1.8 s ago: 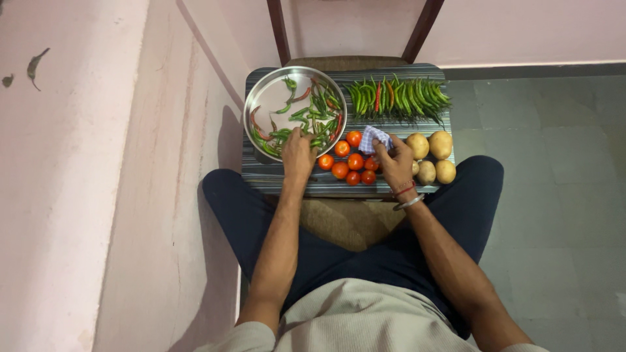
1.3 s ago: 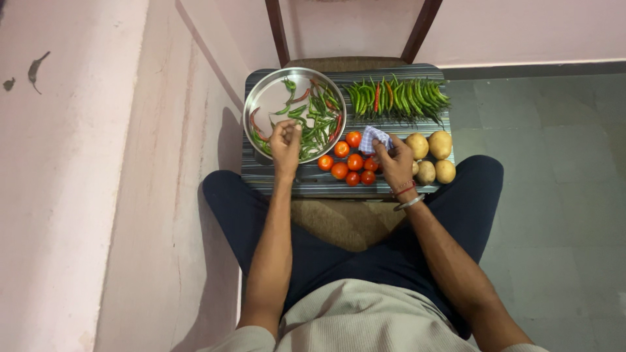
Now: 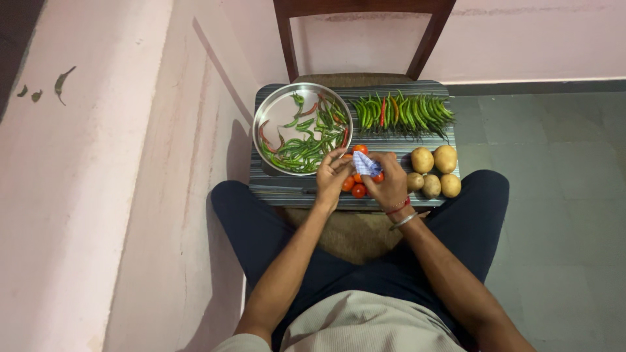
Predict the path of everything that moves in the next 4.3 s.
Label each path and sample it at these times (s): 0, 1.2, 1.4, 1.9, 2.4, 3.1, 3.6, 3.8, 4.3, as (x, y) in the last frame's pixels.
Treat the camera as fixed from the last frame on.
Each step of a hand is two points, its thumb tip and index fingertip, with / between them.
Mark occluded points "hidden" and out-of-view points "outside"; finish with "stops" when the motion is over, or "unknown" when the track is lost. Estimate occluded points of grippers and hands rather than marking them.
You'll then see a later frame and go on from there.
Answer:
blue and white checked cloth: (365, 164) (361, 168) (358, 170) (381, 153) (366, 157) (352, 149) (353, 153) (354, 153) (363, 160)
green chili: hidden hidden hidden (364, 163) (363, 163) (396, 139) hidden hidden hidden
left hand: (352, 164)/(349, 154) (347, 166)/(355, 164) (346, 168)/(353, 168) (358, 170)/(362, 165) (358, 168)/(356, 162) (344, 159)/(342, 155) (347, 161)/(343, 157) (349, 161)/(346, 158) (356, 164)/(355, 160)
right hand: (364, 174)/(369, 157) (361, 177)/(363, 159) (361, 178)/(360, 160) (379, 160)/(394, 154) (362, 169)/(379, 154) (393, 142)/(398, 141) (392, 109)/(402, 105) (395, 107)/(402, 104) (369, 163)/(368, 151)

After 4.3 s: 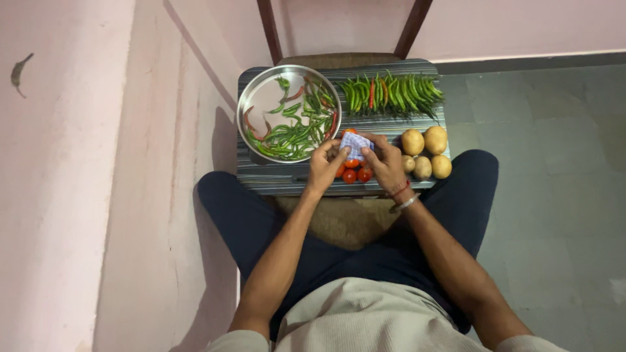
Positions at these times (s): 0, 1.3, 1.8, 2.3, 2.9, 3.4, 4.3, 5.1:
blue and white checked cloth: (356, 146) (364, 148) (366, 151) (374, 144) (376, 142) (365, 149) (363, 151) (353, 157)
green chili: hidden (292, 145) (325, 148) (356, 151) (358, 150) (351, 156) (351, 158) (353, 144)
left hand: (349, 150)/(348, 146) (304, 135)/(297, 131) (351, 159)/(351, 151) (349, 160)/(349, 143) (351, 160)/(354, 148) (350, 161)/(354, 150) (346, 162)/(352, 150) (342, 156)/(351, 151)
right hand: (362, 149)/(361, 136) (364, 151)/(369, 139) (363, 155)/(368, 140) (372, 149)/(378, 135) (376, 150)/(380, 134) (367, 156)/(368, 140) (363, 158)/(365, 143) (353, 165)/(354, 147)

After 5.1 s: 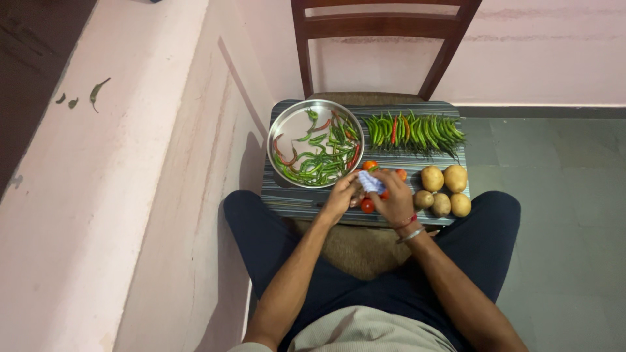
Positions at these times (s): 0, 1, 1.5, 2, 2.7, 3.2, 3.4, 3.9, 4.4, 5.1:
blue and white checked cloth: (371, 182) (378, 172) (371, 187) (372, 182) (368, 180) (365, 179) (367, 176) (385, 170) stops
green chili: (372, 170) (369, 167) (367, 169) (386, 159) hidden hidden hidden hidden hidden hidden
left hand: (360, 180)/(369, 177) (361, 175)/(373, 175) (367, 182)/(375, 183) (369, 180)/(377, 184) (368, 182)/(373, 183) (359, 185)/(358, 170) (367, 180)/(357, 154) (317, 164)/(315, 158) (320, 165)/(313, 163) (309, 152)/(319, 157)
right hand: (370, 190)/(373, 173) (375, 173)/(391, 171) (373, 177)/(375, 168) (388, 170)/(385, 168) (399, 119)/(407, 122) (388, 152)/(390, 149) (364, 183)/(369, 165) (387, 172)/(391, 161) stops

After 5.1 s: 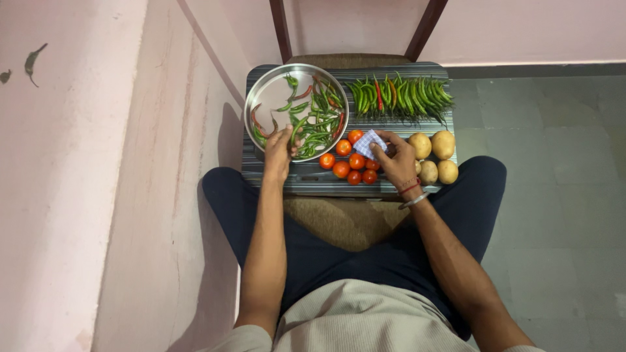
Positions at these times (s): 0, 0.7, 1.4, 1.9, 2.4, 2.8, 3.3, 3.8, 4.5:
blue and white checked cloth: (370, 145) (372, 146) (370, 148) (372, 148) (367, 151) (353, 164) (362, 156) (371, 152) (365, 156)
green chili: (295, 131) (351, 150) (352, 147) (356, 151) (354, 154) (348, 149) (346, 153) (345, 157) (352, 151)
left hand: (290, 127)/(301, 131) (351, 155)/(356, 145) (348, 153)/(355, 143) (349, 158)/(354, 152) (348, 160)/(354, 146) (345, 161)/(349, 141) (348, 158)/(346, 152) (350, 160)/(351, 147) (347, 153)/(356, 150)
right hand: (371, 145)/(375, 134) (371, 148)/(376, 134) (367, 155)/(370, 136) (371, 155)/(372, 136) (368, 158)/(365, 140) (357, 169)/(351, 154) (363, 163)/(364, 145) (368, 157)/(368, 140) (363, 161)/(362, 143)

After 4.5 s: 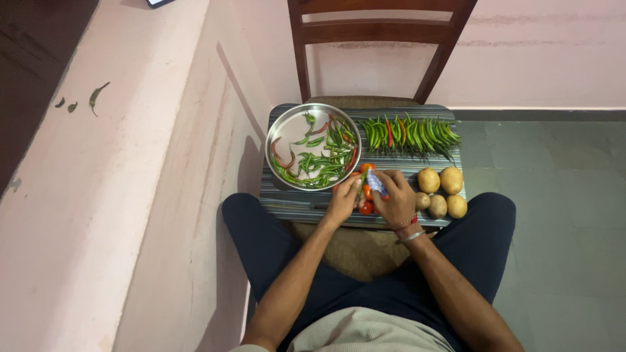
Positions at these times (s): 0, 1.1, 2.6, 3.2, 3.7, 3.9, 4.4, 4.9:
blue and white checked cloth: (377, 183) (353, 169) (365, 184) (380, 176) (380, 178) (380, 179) (373, 177) (371, 182)
green chili: (364, 178) (350, 163) hidden hidden hidden hidden hidden hidden
green chili: hidden hidden hidden hidden hidden (329, 164) (358, 172) hidden
left hand: (359, 180)/(367, 177) (349, 176)/(352, 170) (365, 186)/(361, 170) (329, 167)/(324, 159) (334, 168)/(330, 161) (335, 161)/(330, 158) (354, 175)/(358, 167) (359, 182)/(365, 177)
right hand: (374, 188)/(373, 171) (362, 185)/(367, 173) (370, 187)/(372, 175) (385, 178)/(387, 170) (384, 180)/(385, 171) (383, 179)/(385, 171) (378, 186)/(378, 168) (373, 189)/(372, 174)

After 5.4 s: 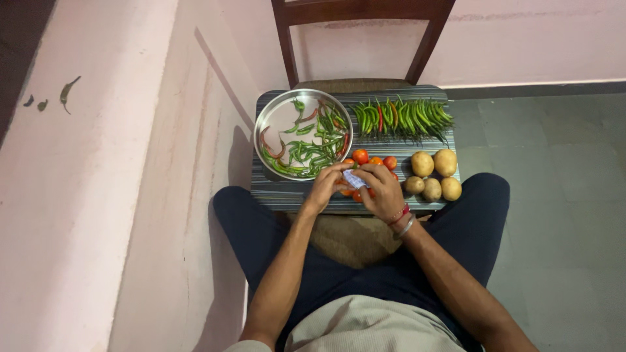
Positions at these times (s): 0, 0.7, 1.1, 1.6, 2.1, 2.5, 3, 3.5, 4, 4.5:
blue and white checked cloth: (354, 179) (367, 171) (372, 169) (366, 171) (359, 176) (380, 163) (376, 165) (366, 172) (373, 169) (393, 154)
green chili: hidden (347, 173) (352, 170) (356, 169) (359, 167) (362, 165) (363, 172) stops
left hand: (343, 171)/(354, 167) (342, 169)/(343, 165) (351, 171)/(350, 164) (350, 171)/(348, 167) (348, 170)/(351, 170) (355, 173)/(360, 167) (360, 176)/(365, 169) (356, 178)/(363, 172) (350, 170)/(360, 166) (352, 170)/(362, 171)
right hand: (361, 185)/(355, 172) (370, 176)/(368, 163) (371, 172)/(373, 159) (368, 176)/(369, 161) (363, 181)/(361, 166) (381, 168)/(383, 154) (379, 171)/(378, 157) (371, 179)/(368, 164) (375, 175)/(375, 160) (393, 160)/(398, 146)

